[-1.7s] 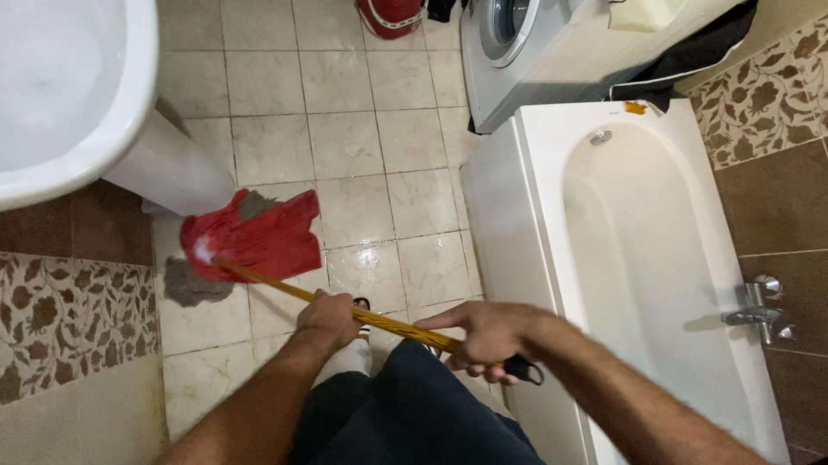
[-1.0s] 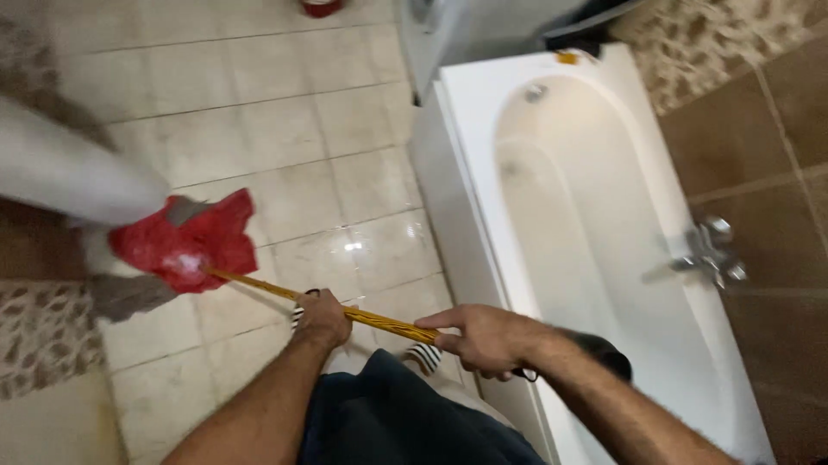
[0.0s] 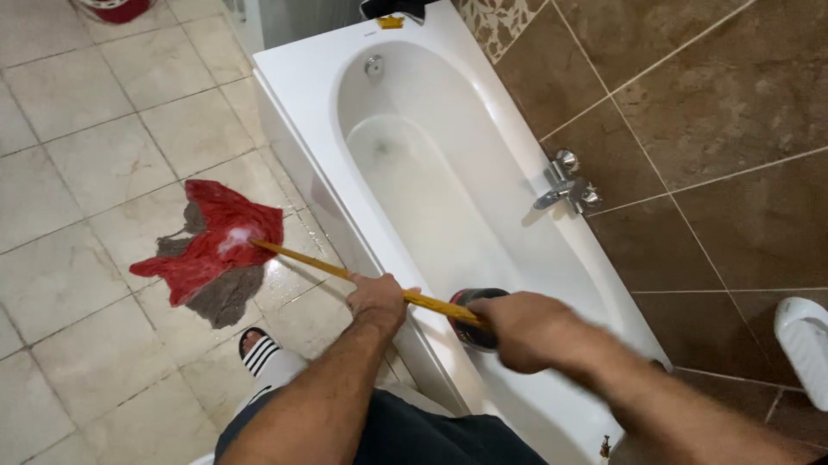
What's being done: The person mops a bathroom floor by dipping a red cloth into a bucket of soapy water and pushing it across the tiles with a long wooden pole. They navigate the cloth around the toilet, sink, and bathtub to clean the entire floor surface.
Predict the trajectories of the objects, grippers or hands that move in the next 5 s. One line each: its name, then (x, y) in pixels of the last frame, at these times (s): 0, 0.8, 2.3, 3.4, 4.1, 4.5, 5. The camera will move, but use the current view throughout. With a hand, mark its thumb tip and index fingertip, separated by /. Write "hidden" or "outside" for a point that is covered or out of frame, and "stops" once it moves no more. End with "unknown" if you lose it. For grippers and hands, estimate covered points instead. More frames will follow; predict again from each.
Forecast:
mop with wooden pole and red and grey cloth head: (326, 267) (107, 355) (331, 346) (322, 398) outside outside outside
left hand: (420, 297)/(385, 290) (236, 328)/(220, 315) (408, 342)/(378, 322) (414, 375)/(391, 364) outside/(181, 463) outside (342, 427)/(293, 416)
right hand: (505, 343)/(471, 316) (268, 323)/(264, 302) (488, 357)/(471, 347) (501, 401)/(466, 382) outside outside outside/(372, 452)

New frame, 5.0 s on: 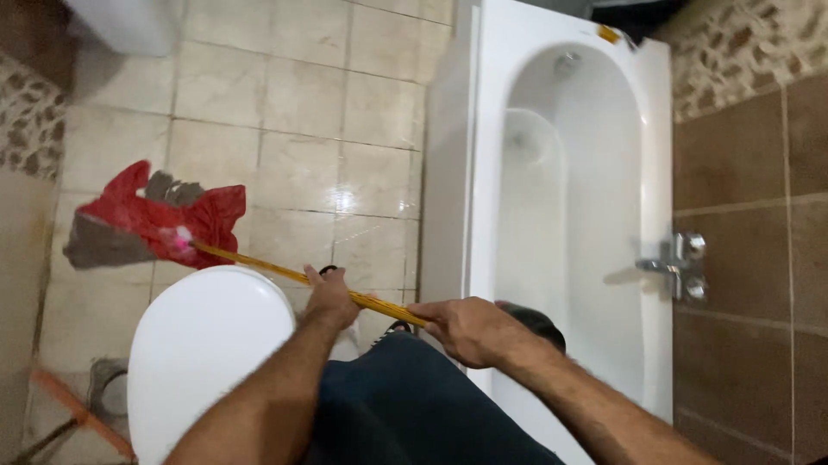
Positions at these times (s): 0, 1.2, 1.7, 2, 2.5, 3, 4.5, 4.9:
mop with wooden pole and red and grey cloth head: (278, 270) (507, 311) (391, 254) (317, 225) (283, 164) (287, 109) outside (8, 84)
left hand: (376, 300)/(341, 268) (568, 364)/(538, 339) (474, 269)/(450, 268) (403, 249)/(381, 242) (379, 168)/(358, 170) (356, 113)/(339, 115) (72, 111)/(46, 129) (93, 44)/(85, 65)
right hand: (422, 327)/(412, 313) (692, 434)/(668, 403) (573, 292)/(555, 273) (490, 249)/(474, 236) (460, 118)/(440, 120) (425, 28)/(410, 42) outside outside

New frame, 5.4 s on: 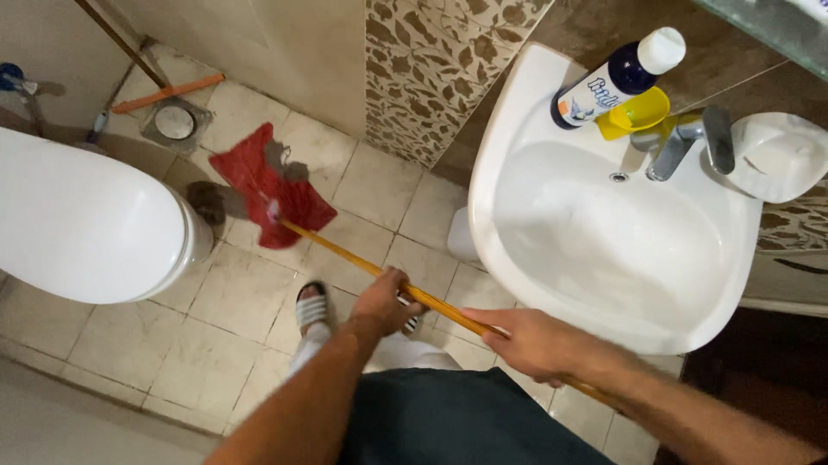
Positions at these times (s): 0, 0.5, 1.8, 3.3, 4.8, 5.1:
mop with wooden pole and red and grey cloth head: (352, 258) (266, 330) (192, 431) outside outside outside
left hand: (425, 310)/(404, 283) (377, 367)/(354, 346) (308, 425)/(283, 399) (7, 408)/(3, 379) outside outside
right hand: (486, 337)/(466, 313) (432, 383)/(408, 351) outside/(311, 449) outside outside outside

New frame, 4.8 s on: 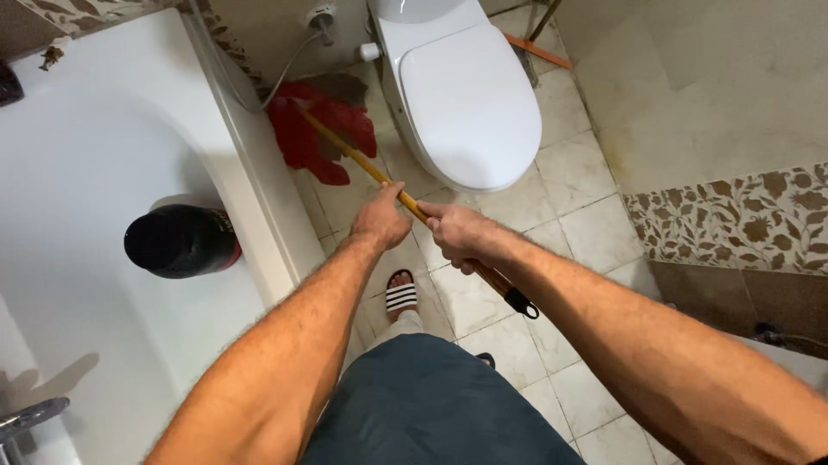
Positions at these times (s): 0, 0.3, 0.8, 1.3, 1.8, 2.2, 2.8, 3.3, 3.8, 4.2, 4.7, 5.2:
mop with wooden pole and red and grey cloth head: (362, 161) (375, 184) (439, 269) (500, 361) (506, 382) (460, 274) (419, 164) (457, 232) (426, 177) (425, 191) (451, 233) (423, 170)
left hand: (407, 220)/(395, 182) (412, 255)/(414, 213) (465, 342)/(481, 314) (527, 444)/(541, 416) (533, 462)/(529, 418) (473, 336)/(474, 300) (450, 219)/(432, 191) (510, 308)/(488, 278) (452, 239)/(449, 219) (444, 251)/(444, 229) (486, 323)/(483, 290) (436, 226)/(440, 205)
right hand: (431, 221)/(418, 207) (455, 261)/(438, 243) (537, 390)/(517, 361) outside outside (523, 393)/(507, 363) (473, 246)/(457, 226) (557, 364)/(536, 335) (497, 273)/(481, 252) (494, 296)/(476, 273) (546, 371)/(528, 345) (486, 265)/(470, 245)

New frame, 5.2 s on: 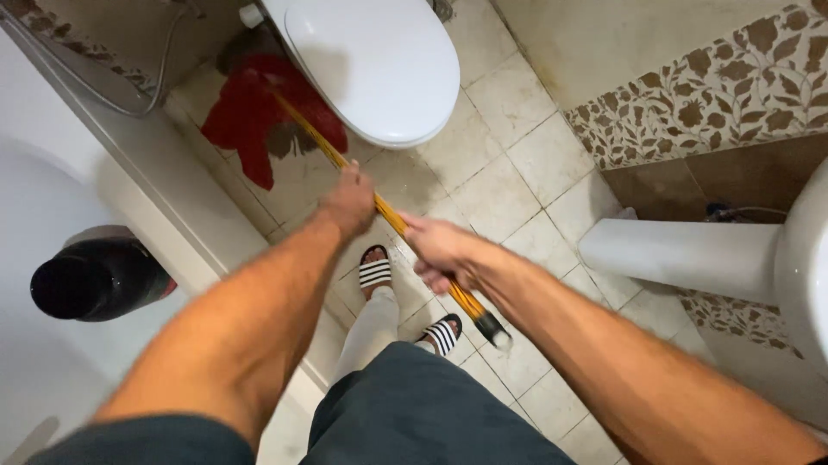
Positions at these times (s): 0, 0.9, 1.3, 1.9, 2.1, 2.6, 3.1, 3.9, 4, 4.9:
mop with wooden pole and red and grey cloth head: (323, 145) (395, 297) (317, 224) (251, 189) (294, 225) (439, 319) (488, 358) (403, 225) (405, 227) (541, 416)
left hand: (363, 200)/(362, 177) (453, 348)/(442, 320) (371, 275)/(361, 246) (333, 239)/(312, 210) (375, 269)/(359, 246) (503, 372)/(480, 333) (539, 420)/(517, 377) (453, 280)/(436, 243) (453, 284)/(435, 249) (579, 457)/(559, 416)
right hand: (411, 232)/(393, 214) (522, 413)/(496, 384) (412, 316)/(398, 293) (348, 271)/(333, 251) (409, 317)/(389, 295) (566, 448)/(541, 414) outside/(582, 464) (498, 332)/(482, 304) (500, 339)/(483, 307) outside

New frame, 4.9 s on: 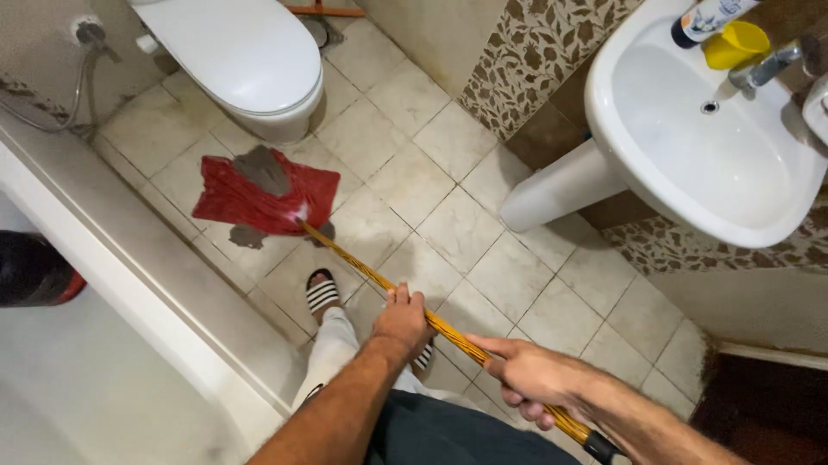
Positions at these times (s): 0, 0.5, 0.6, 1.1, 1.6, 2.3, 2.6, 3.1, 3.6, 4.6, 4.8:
mop with wooden pole and red and grey cloth head: (362, 267) (311, 269) (289, 258) (203, 210) (279, 248) (461, 314) (457, 302) (385, 200) (376, 184) (524, 225) (502, 182)
left hand: (436, 329)/(416, 297) (384, 325)/(371, 295) (370, 309)/(352, 279) (292, 257)/(261, 229) (357, 294)/(318, 262) (517, 395)/(480, 333) (502, 380)/(483, 325) (426, 266)/(415, 233) (413, 253)/(403, 219) (545, 295)/(528, 257) (526, 249)/(507, 215)
right hand: (489, 359)/(466, 337) (428, 348)/(411, 328) (399, 325)/(386, 308) (293, 249)/(286, 243) (386, 309)/(377, 296) (596, 454)/(569, 423) (586, 439)/(559, 411) (475, 286)/(463, 273) (455, 269)/(445, 257) (639, 324)/(611, 311) (608, 260)/(581, 253)

